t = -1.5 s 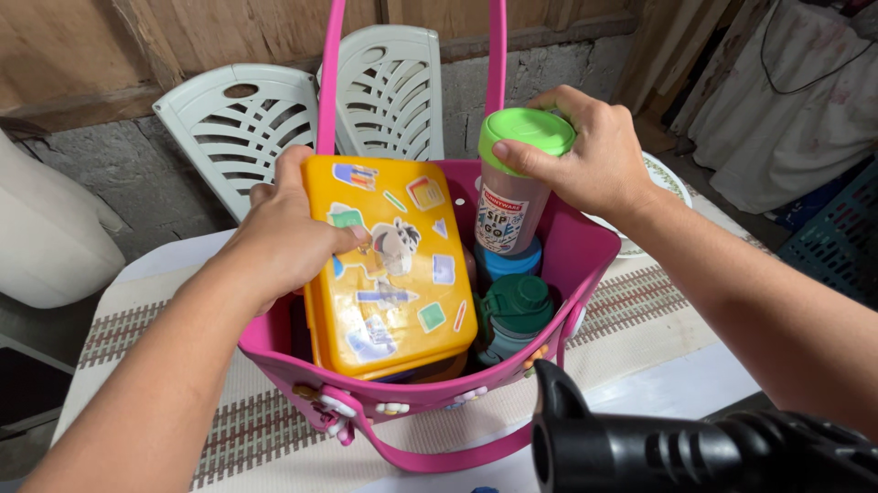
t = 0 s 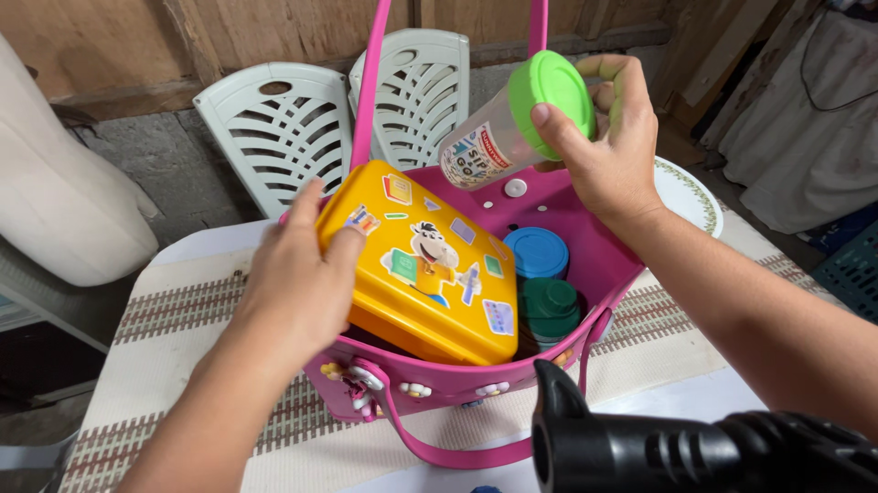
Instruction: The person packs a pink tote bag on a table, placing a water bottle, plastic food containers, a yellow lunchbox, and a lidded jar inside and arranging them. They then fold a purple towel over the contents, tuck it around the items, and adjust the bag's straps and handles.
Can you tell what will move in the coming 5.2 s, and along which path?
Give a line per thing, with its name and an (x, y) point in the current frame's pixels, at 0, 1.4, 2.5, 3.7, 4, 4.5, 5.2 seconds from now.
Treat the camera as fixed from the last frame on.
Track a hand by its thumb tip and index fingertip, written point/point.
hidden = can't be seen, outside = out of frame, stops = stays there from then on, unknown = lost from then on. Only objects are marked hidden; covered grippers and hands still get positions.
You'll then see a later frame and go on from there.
yellow lunchbox with stickers: (425, 267) (443, 292) (418, 291) (418, 291) (419, 278) (432, 264) (424, 263)
clear jar with green lid: (519, 126) (545, 162) (389, 206) (355, 201) (350, 194) (384, 214) (385, 204)
left hand: (355, 226)/(313, 194) (437, 368)/(417, 231) (419, 233)/(365, 169) (393, 233)/(320, 166) (384, 231)/(312, 159) (388, 260)/(351, 180) (392, 259)/(345, 163)
right hand: (539, 108)/(576, 72) (541, 141)/(561, 98) (490, 233)/(456, 218) (471, 229)/(445, 209) (476, 203)/(465, 190) (521, 265)/(506, 254) (503, 276)/(471, 227)

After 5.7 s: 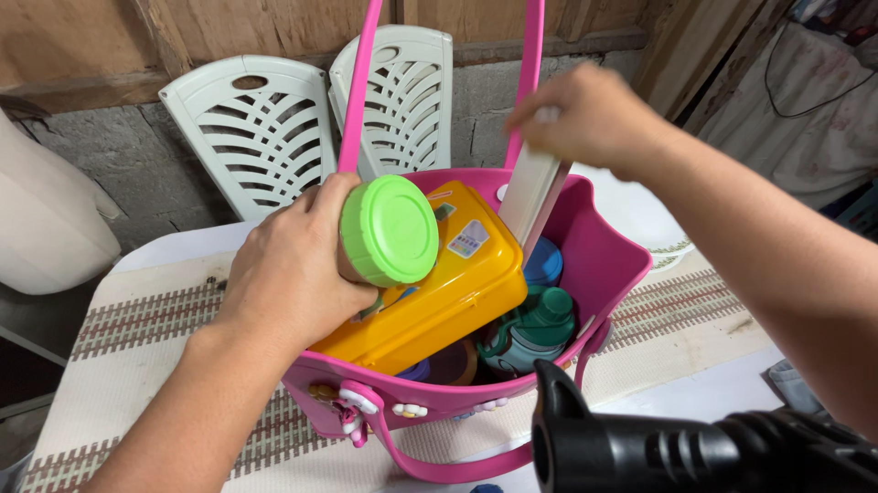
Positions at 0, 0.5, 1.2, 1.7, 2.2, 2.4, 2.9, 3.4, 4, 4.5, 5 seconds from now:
yellow lunchbox with stickers: (432, 285) (432, 285) (432, 285) (432, 285) (432, 285) (432, 285) (407, 286) (412, 286) (394, 308) (384, 310) (404, 286)
clear jar with green lid: (380, 236) (364, 201) (375, 210) (420, 247) (393, 203) (370, 180) (346, 176) (351, 185) (356, 200) (366, 197) (348, 184)
slim white and pink case: (532, 192) (521, 101) (360, 94) (415, 145) (360, 109) (308, 91) (269, 88) (278, 96) (289, 107) (282, 102) (244, 103)
left hand: (373, 298)/(357, 191) (386, 274)/(364, 165) (391, 290)/(379, 163) (402, 315)/(403, 201) (398, 272)/(370, 171) (390, 245)/(356, 157) (378, 237)/(344, 162) (387, 249)/(353, 167) (386, 255)/(353, 171) (393, 251)/(362, 171) (382, 227)/(343, 163)
right hand: (535, 131)/(519, 123) (574, 29)/(573, 13) (524, 221)/(509, 212) (523, 347)/(497, 289) (543, 340)/(512, 308) (536, 361)/(515, 311) (546, 290)/(527, 302) (508, 315)/(490, 211) (485, 351)/(460, 263) (454, 367)/(389, 304) (415, 389)/(343, 361)

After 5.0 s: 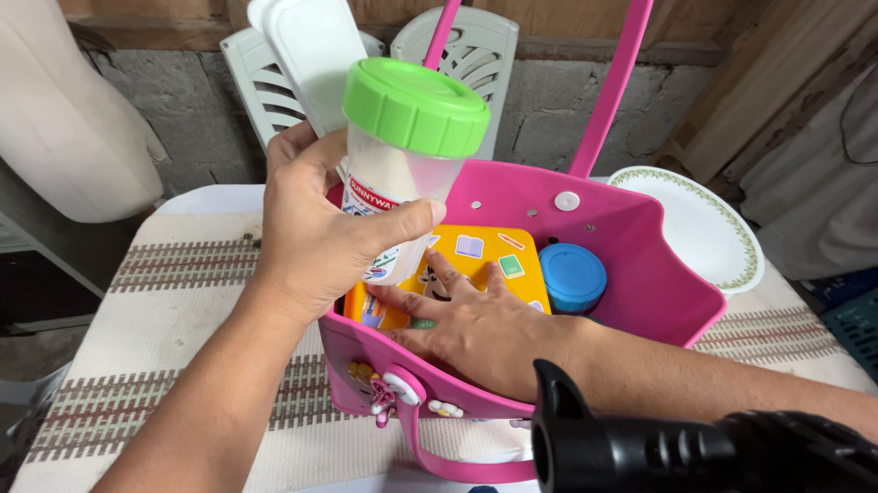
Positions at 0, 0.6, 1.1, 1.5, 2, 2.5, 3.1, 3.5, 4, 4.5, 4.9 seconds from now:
yellow lunchbox with stickers: (446, 278) (468, 302) stops
clear jar with green lid: (403, 164) (501, 179) (555, 245) (582, 278) (597, 176) (608, 194) (628, 209) (613, 211) (633, 161) (609, 174) (608, 183)
slim white and pink case: (313, 66) (457, 96) (422, 207) (447, 216) (574, 361) (508, 210) (531, 219) (520, 216) (520, 237) stops
left hand: (432, 214)/(400, 142) (515, 236)/(461, 155) (405, 206)/(411, 166) (420, 238)/(432, 181) (451, 340)/(495, 316) (431, 227)/(469, 184) (470, 224)/(514, 194) (482, 216)/(512, 187) (407, 377)/(386, 257) (443, 386)/(386, 296) (446, 383)/(387, 309)
right hand: (437, 384)/(367, 344) (549, 193)/(512, 86) (607, 257)/(536, 160) (632, 277)/(532, 199) (613, 173)/(602, 107) (604, 195)/(606, 119) (637, 226)/(627, 131) (618, 236)/(606, 134) (656, 153)/(709, 78) (615, 172)/(661, 90) (613, 184)/(653, 91)

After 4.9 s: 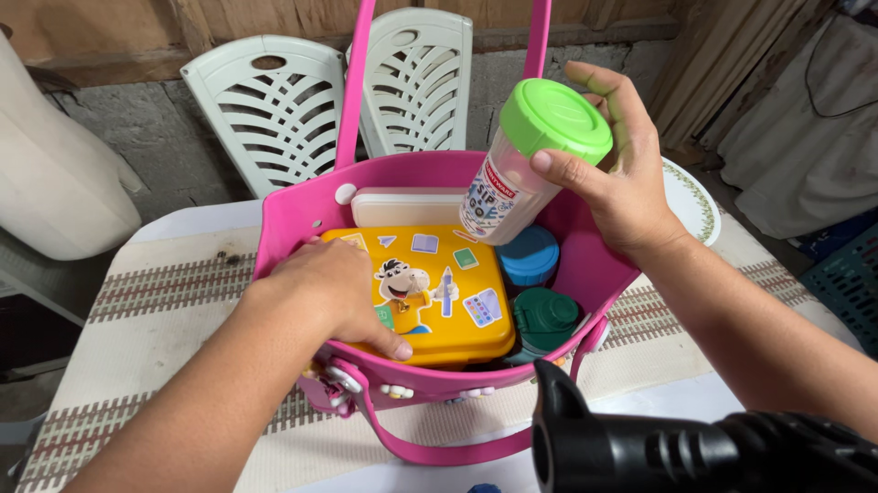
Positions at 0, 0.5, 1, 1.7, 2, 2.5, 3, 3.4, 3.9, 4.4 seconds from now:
clear jar with green lid: (530, 162) (528, 201) (539, 207) (284, 193) (87, 203) (151, 305) (238, 314) (236, 316) (257, 293) (284, 261)
left hand: (397, 366)/(342, 301) (445, 389)/(371, 384) (449, 341)/(397, 338) (338, 305)/(200, 207) (209, 274)/(63, 153) (131, 372)/(91, 293) (133, 425)/(128, 358) (214, 367)/(191, 283) (265, 332)/(255, 259) (310, 295)/(296, 241)
right hand: (533, 162)/(566, 71) (523, 213)/(505, 96) (539, 228)/(530, 118) (304, 230)/(282, 61) (80, 276)/(51, 66) (158, 337)/(170, 244) (231, 339)/(260, 264) (240, 397)/(252, 310) (332, 412)/(314, 397) (534, 255)/(530, 239)

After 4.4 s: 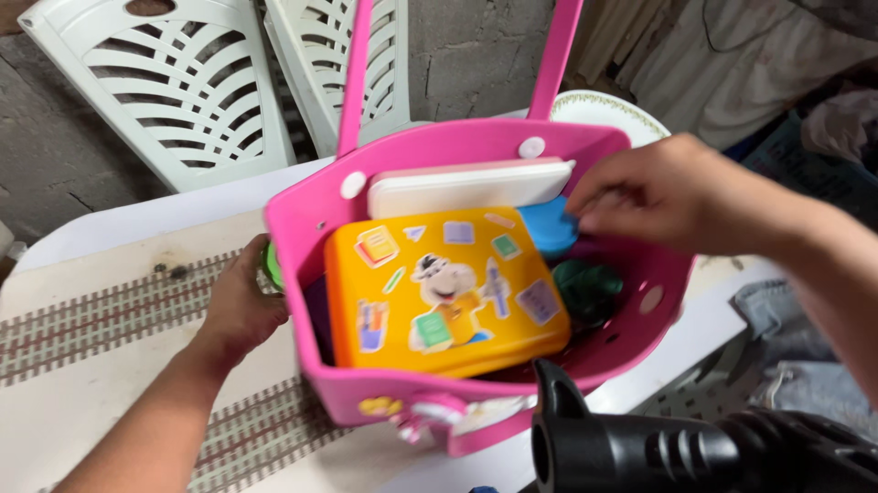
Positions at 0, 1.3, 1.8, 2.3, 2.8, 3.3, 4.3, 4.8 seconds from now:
clear jar with green lid: (272, 268) hidden hidden hidden hidden (297, 280) stops
slim white and pink case: (469, 189) (469, 189) (469, 189) (459, 189) (457, 204) stops
pink tote bag: (480, 281) (480, 281) (498, 273) (502, 272) (497, 266) (441, 350) stops
left hand: (308, 301)/(276, 242) (438, 313)/(392, 230) (534, 358)/(427, 339) (525, 362)/(466, 351) (499, 393)/(450, 368) outside/(195, 433) outside outside
right hand: (592, 225)/(577, 207) (528, 297)/(547, 253) (540, 222)/(539, 208) (518, 200)/(478, 157) (478, 128)/(458, 109) (154, 238)/(124, 216) outside outside

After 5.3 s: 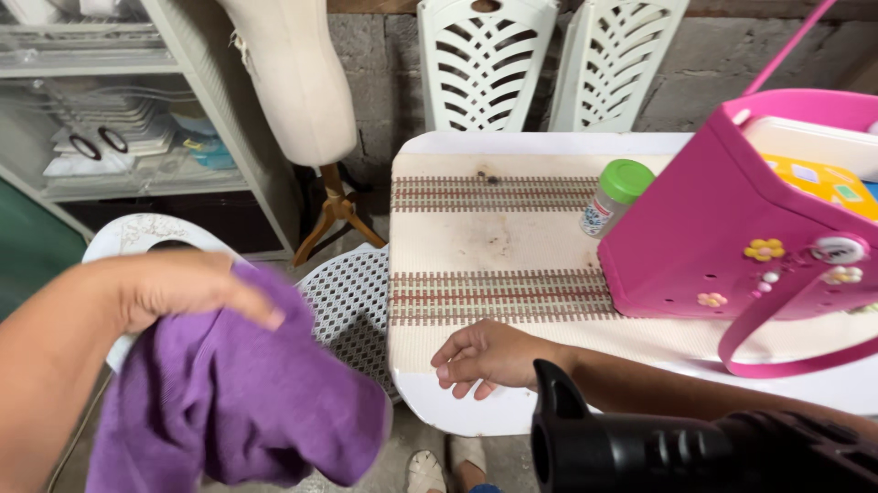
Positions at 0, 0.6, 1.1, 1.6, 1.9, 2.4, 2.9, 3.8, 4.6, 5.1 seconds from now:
purple towel: (233, 390) (580, 201) (609, 283) (506, 351) (502, 359) (509, 293) (519, 210) (499, 348) (506, 340) (489, 332)
left hand: (271, 318)/(268, 306) (468, 70)/(516, 69) (470, 171)/(511, 166) (401, 260)/(411, 267) (428, 296)/(439, 299) (395, 185)/(410, 188) (401, 220)/(402, 227) (409, 419)/(404, 403) (422, 295)/(418, 275) (392, 289)/(374, 293)
right hand: (441, 369)/(440, 372) (613, 243)/(535, 266) (625, 264)/(562, 259) (594, 275)/(576, 283) (567, 298)/(549, 306) (598, 208)/(583, 210) (622, 245)/(625, 214) (632, 403)/(615, 371) (573, 273)/(569, 263) (549, 259)/(569, 221)

